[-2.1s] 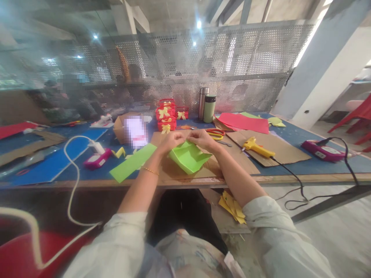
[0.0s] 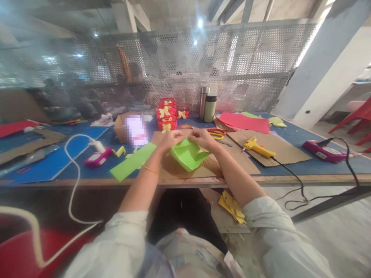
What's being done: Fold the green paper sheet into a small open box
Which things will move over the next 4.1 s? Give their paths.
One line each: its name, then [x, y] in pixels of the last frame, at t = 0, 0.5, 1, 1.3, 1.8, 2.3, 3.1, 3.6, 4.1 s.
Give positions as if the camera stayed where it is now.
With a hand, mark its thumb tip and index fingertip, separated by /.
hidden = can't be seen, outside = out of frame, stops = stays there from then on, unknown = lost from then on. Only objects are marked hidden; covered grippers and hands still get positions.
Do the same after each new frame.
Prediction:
green folded paper box: [189, 154] [189, 155] [189, 156] [189, 156] [189, 156] [190, 156] [188, 139] [191, 140] [189, 149]
left hand: [187, 138]/[183, 140] [188, 138]/[183, 141] [189, 140]/[182, 143] [189, 140]/[181, 143] [188, 140]/[182, 142] [189, 141]/[182, 144] [180, 130]/[176, 127] [182, 134]/[184, 130] [187, 134]/[186, 135]
right hand: [189, 138]/[192, 141] [187, 139]/[191, 141] [186, 137]/[194, 141] [187, 139]/[191, 141] [187, 140]/[190, 142] [186, 140]/[191, 143] [193, 132]/[192, 136] [192, 131]/[198, 135] [186, 135]/[194, 140]

